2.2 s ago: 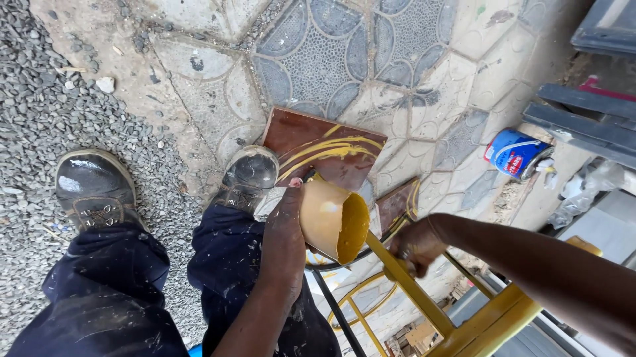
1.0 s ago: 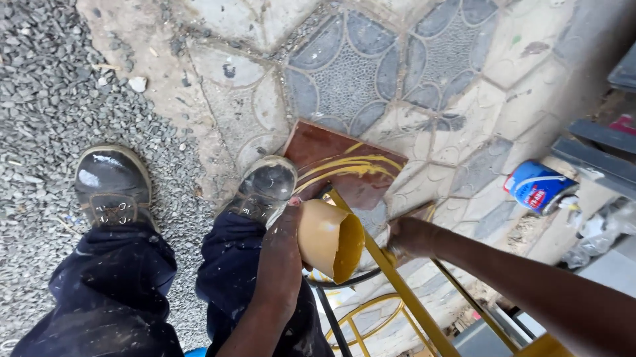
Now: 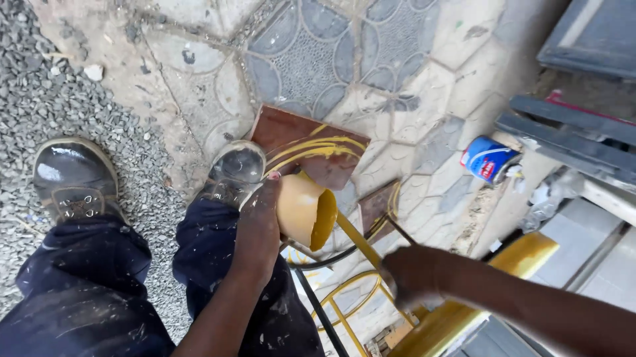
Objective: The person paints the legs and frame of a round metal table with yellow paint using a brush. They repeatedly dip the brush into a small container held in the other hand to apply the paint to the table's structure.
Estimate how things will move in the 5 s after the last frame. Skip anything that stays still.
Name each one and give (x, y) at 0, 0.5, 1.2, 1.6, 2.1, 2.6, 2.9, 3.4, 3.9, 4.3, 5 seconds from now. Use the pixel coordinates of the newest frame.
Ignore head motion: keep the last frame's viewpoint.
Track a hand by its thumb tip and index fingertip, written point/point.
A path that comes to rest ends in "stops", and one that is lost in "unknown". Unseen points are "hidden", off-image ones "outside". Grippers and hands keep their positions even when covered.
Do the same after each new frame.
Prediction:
tan plastic paint cup: (306, 211) (307, 215) (306, 227) (303, 227) (309, 230) (304, 222) (302, 220) (290, 213) (281, 214) (276, 212) (278, 207)
paint-soaked white dauber: hidden hidden (339, 252) (326, 236) (337, 249) (334, 247) (348, 262) (332, 232) (334, 232) (328, 228) (324, 238)
left hand: (276, 177)/(292, 185) (269, 178)/(285, 179) (272, 193)/(294, 191) (272, 198)/(294, 189) (266, 194)/(293, 196) (261, 189)/(283, 191) (263, 192)/(275, 184) (247, 185)/(262, 181) (237, 188)/(255, 185) (227, 188)/(250, 188) (232, 184)/(256, 194)
right hand: (402, 309)/(394, 289) (373, 276)/(369, 261) (335, 271)/(345, 235) (324, 251)/(322, 224) (355, 236)/(341, 225) (354, 256)/(347, 227) (363, 239)/(344, 240) (337, 223)/(324, 224) (359, 211)/(346, 211) (337, 218)/(327, 208) (328, 227)/(316, 227)

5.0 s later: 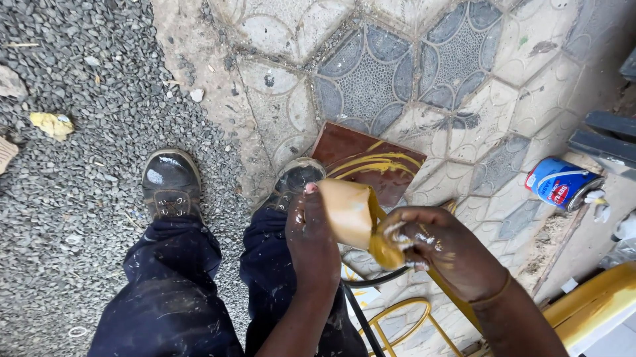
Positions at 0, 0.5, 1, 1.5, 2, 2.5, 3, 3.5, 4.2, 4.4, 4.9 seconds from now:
tan plastic paint cup: (349, 213) (312, 209) (309, 207) (310, 204) (315, 234) (309, 249) (312, 261) (318, 270) (310, 270) (310, 274) (314, 277)
paint-soaked white dauber: (391, 246) (389, 192) (339, 182) (345, 202) (350, 221) (335, 238) (340, 220) (334, 234) (329, 245) (329, 234) (328, 257)
left hand: (310, 189)/(328, 201) (273, 182)/(297, 201) (268, 189)/(289, 191) (267, 183)/(289, 188) (282, 201)/(298, 206) (288, 217)/(295, 217) (295, 229)/(302, 230) (306, 240)/(306, 239) (298, 243)/(301, 241) (298, 248)/(298, 244) (303, 250)/(304, 245)
right hand: (396, 236)/(382, 235) (386, 201)/(378, 185) (338, 189)/(344, 186) (336, 200)/(336, 201) (347, 224)/(348, 223) (329, 235)/(327, 242) (338, 221)/(337, 212) (331, 231)/(335, 228) (326, 241)/(324, 245) (325, 239)/(326, 239) (329, 258)/(326, 253)

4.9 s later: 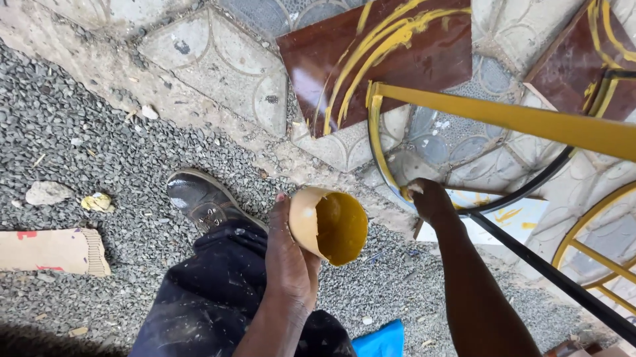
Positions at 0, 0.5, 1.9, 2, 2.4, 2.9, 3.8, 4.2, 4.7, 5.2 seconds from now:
tan plastic paint cup: (328, 225) (330, 243) (258, 225) (259, 227) (263, 225) (289, 228) (313, 223) (311, 226) (311, 222) (318, 232)
paint-soaked white dauber: (410, 190) (385, 121) hidden hidden (399, 211) (388, 208) (330, 224) (342, 235) (345, 246) (375, 257)
left hand: (279, 200)/(301, 192) (277, 218)/(304, 207) (196, 226)/(238, 202) (195, 227)/(239, 202) (206, 226)/(241, 200) (229, 218)/(265, 198) (267, 212)/(302, 200) (255, 208)/(295, 195) (255, 201)/(294, 199) (265, 202)/(301, 196)
right hand: (410, 191)/(407, 187) (379, 121)/(383, 115) (380, 107)/(378, 111) (375, 136)/(379, 137) (397, 218)/(405, 209) (383, 215)/(398, 193) (332, 235)/(334, 217) (354, 232)/(345, 215) (359, 240)/(346, 228) (397, 217)/(371, 232)

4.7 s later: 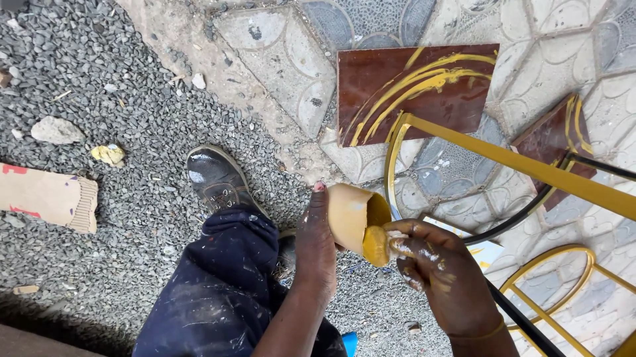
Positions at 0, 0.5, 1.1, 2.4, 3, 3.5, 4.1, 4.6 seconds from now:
tan plastic paint cup: (357, 218) (361, 229) (366, 229) (374, 223) (360, 208) stops
paint-soaked white dauber: (383, 245) (406, 259) (404, 263) (400, 273) (409, 138) (412, 206) (401, 196) (401, 174)
left hand: (317, 190)/(338, 196) (323, 192)/(347, 195) (338, 199)/(353, 197) (351, 189)/(360, 201) (330, 179)/(344, 187) stops
right hand: (399, 242)/(384, 230) (433, 229)/(405, 237) (411, 255)/(402, 246) (418, 271)/(403, 264) (400, 135)/(409, 136) (411, 207)/(411, 203) (403, 198)/(395, 203) (399, 173)/(397, 184)

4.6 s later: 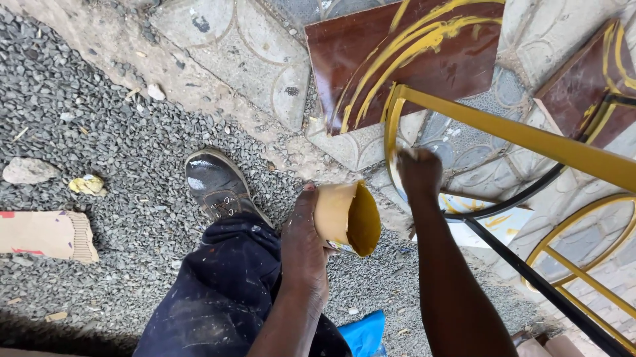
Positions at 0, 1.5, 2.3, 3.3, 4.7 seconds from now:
tan plastic paint cup: (347, 217) (296, 208) (330, 239) (335, 232) (337, 229)
paint-soaked white dauber: (401, 155) hidden (369, 260) (378, 251) (368, 297)
left hand: (308, 190)/(327, 194) (241, 200)/(269, 185) (277, 209)/(315, 198) (283, 204)/(317, 200) (293, 197)/(319, 200)
right hand: (400, 153)/(398, 167) (371, 206)/(378, 203) (370, 283)/(382, 255) (412, 240)/(400, 225) (382, 290)/(371, 282)

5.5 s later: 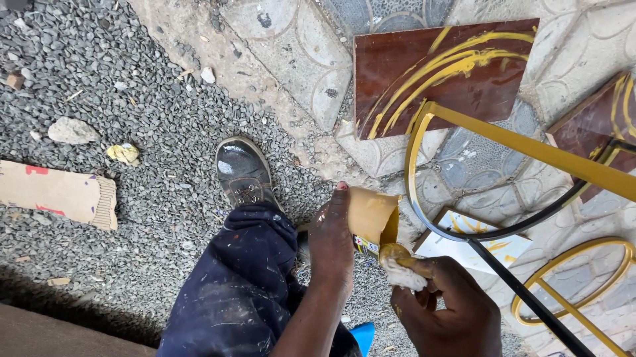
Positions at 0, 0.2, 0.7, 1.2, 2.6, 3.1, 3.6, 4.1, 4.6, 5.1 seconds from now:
tan plastic paint cup: (373, 219) (371, 219) (379, 223) (379, 222) (387, 229) (381, 225) (377, 221) (386, 224) (387, 223) (392, 228)
paint-soaked white dauber: (399, 267) (402, 270) (420, 260) (407, 255) (418, 261) (400, 242) (395, 226) (421, 252) (402, 282) (415, 271)
left hand: (341, 187)/(358, 199) (339, 185)/(355, 195) (351, 184)/(364, 199) (348, 186)/(366, 204) (359, 186)/(368, 209) (353, 188)/(367, 197) (353, 188)/(370, 197) (351, 184)/(369, 190) (358, 181)/(373, 204) (364, 187)/(375, 210)
right hand: (406, 292)/(407, 271) (414, 294)/(408, 268) (450, 256)/(421, 249) (407, 273)/(421, 265) (435, 260)/(423, 255) (402, 261)/(410, 237) (397, 233)/(397, 221) (474, 241)/(455, 235) (424, 257)/(406, 261) (429, 255)/(420, 260)

